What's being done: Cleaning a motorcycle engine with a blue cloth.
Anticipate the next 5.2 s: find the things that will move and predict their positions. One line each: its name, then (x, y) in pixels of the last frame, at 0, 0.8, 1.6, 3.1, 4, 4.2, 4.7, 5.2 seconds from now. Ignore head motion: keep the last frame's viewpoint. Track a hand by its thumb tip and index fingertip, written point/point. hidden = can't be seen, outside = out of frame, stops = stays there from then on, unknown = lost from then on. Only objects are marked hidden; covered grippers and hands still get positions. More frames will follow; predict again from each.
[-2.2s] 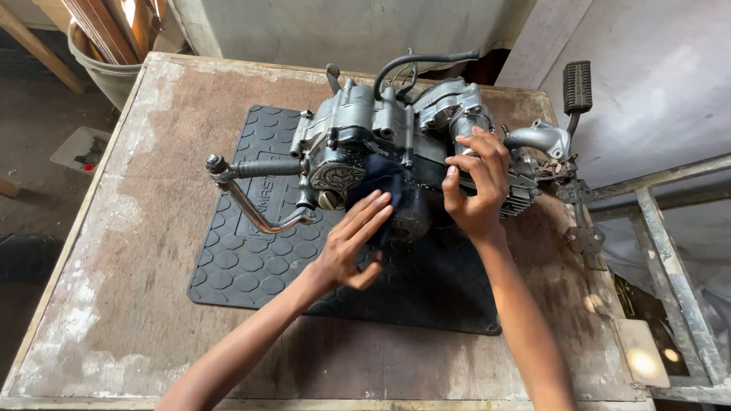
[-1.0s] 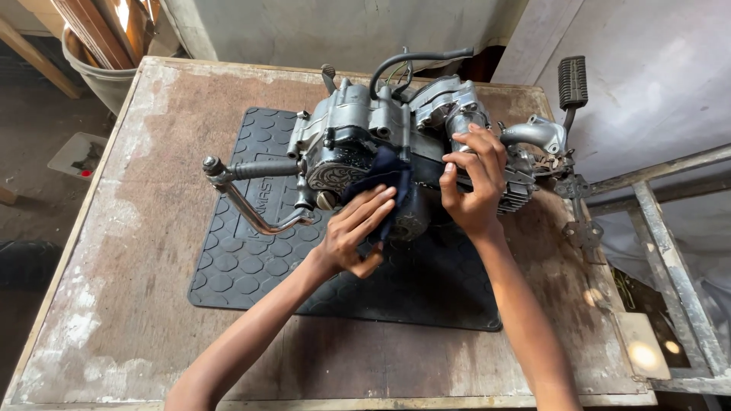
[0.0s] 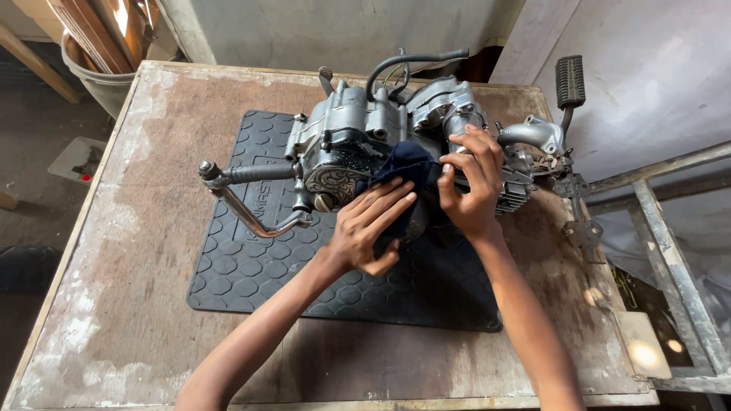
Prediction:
dark blue cloth: (405, 177) (392, 180) (397, 177) (407, 179) (404, 179) (374, 192) (410, 175) (382, 195)
left hand: (399, 240)/(417, 194) (394, 239)/(409, 195) (397, 238)/(412, 193) (404, 233)/(421, 195) (401, 236)/(417, 196) (386, 253)/(391, 210) (407, 233)/(423, 193) (383, 250)/(397, 219)

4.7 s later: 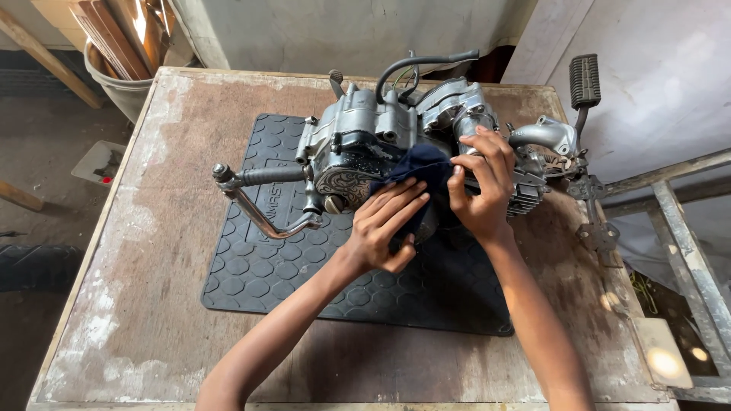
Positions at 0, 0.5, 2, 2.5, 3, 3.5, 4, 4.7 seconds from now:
dark blue cloth: (417, 177) (388, 197) (389, 194) (410, 180) (377, 210) (412, 178) (387, 190) (387, 199)
left hand: (414, 234)/(430, 194) (390, 251)/(404, 221) (400, 235)/(405, 212) (416, 232)/(426, 192) (394, 264)/(397, 227) (425, 234)/(434, 194) (403, 247)/(406, 203) (404, 253)/(409, 214)

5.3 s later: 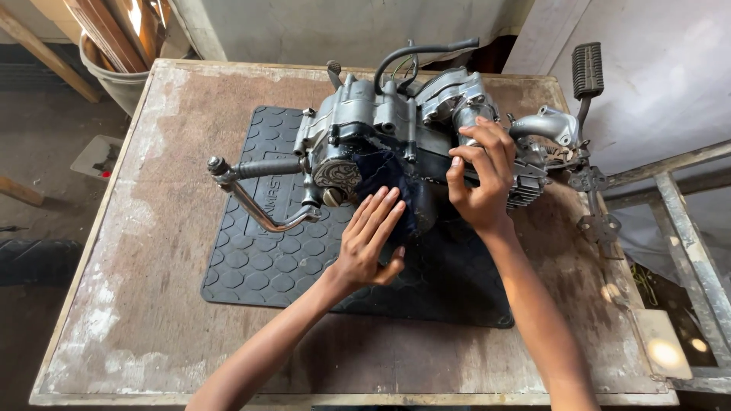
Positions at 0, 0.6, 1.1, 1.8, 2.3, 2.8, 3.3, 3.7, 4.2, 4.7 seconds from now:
dark blue cloth: (383, 187) (402, 170) (399, 159) (395, 171) (387, 192) (399, 168) (384, 180) (394, 178) (403, 165) (386, 188)
left hand: (404, 245)/(407, 201) (424, 231)/(427, 180) (429, 229)/(427, 166) (416, 229)/(421, 179) (405, 257)/(408, 207) (412, 236)/(421, 182) (401, 239)/(403, 188) (412, 244)/(416, 190) (422, 232)/(430, 176) (401, 245)/(403, 196)

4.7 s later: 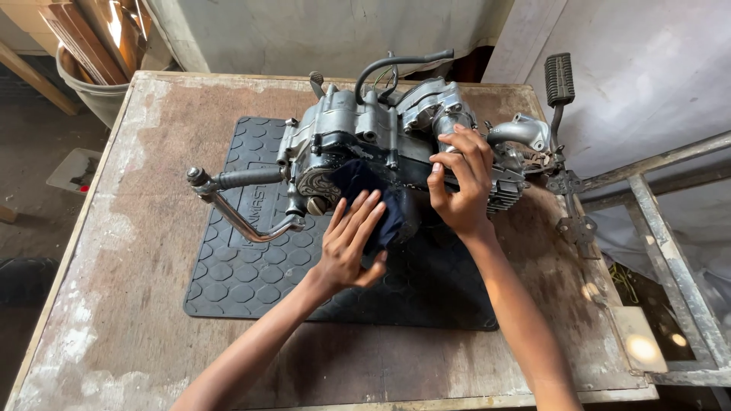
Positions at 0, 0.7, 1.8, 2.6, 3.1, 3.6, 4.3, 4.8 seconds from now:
dark blue cloth: (369, 195) (368, 201) (392, 176) (391, 178) (379, 206) (383, 198) (385, 187) (388, 183)
left hand: (386, 251)/(386, 203) (380, 255)/(383, 211) (413, 229)/(419, 187) (414, 230)/(421, 187) (400, 256)/(397, 210) (402, 249)/(405, 204) (404, 243)/(407, 196) (409, 233)/(413, 188)

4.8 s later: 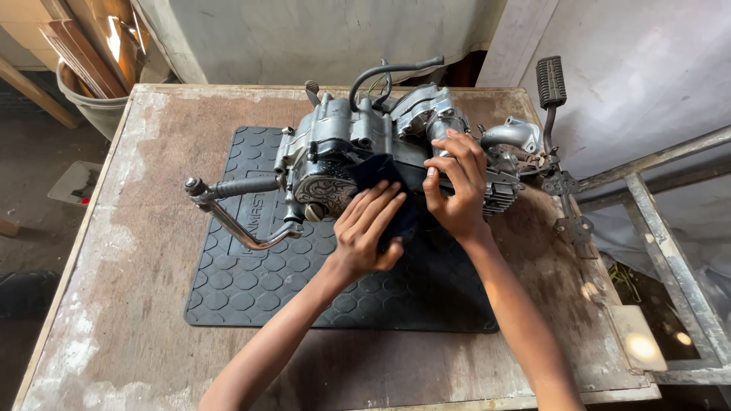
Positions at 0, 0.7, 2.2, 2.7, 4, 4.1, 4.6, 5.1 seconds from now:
dark blue cloth: (382, 187) (377, 200) (374, 210) (375, 198) (385, 185) (380, 183) (378, 188) (380, 202)
left hand: (403, 235)/(406, 192) (394, 244)/(391, 197) (397, 257)/(400, 218) (403, 246)/(411, 207) (412, 232)/(412, 182) (409, 234)/(409, 185) (410, 238)/(409, 185) (407, 254)/(409, 202)

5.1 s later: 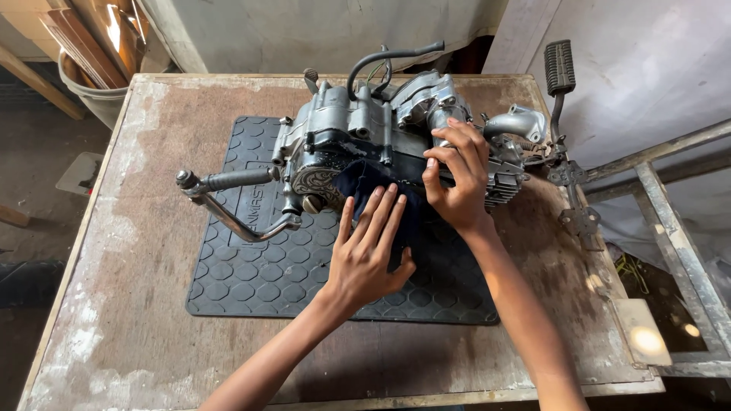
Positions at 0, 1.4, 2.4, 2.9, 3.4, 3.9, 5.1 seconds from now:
dark blue cloth: (376, 194) (380, 200) (376, 212) (389, 187) (385, 185) (377, 205) (393, 181)
left hand: (405, 247)/(406, 194) (398, 244)/(403, 198) (393, 256)/(396, 211) (406, 233)/(407, 183) (411, 227)/(409, 173) (400, 249)/(400, 197) (428, 223)/(421, 171)

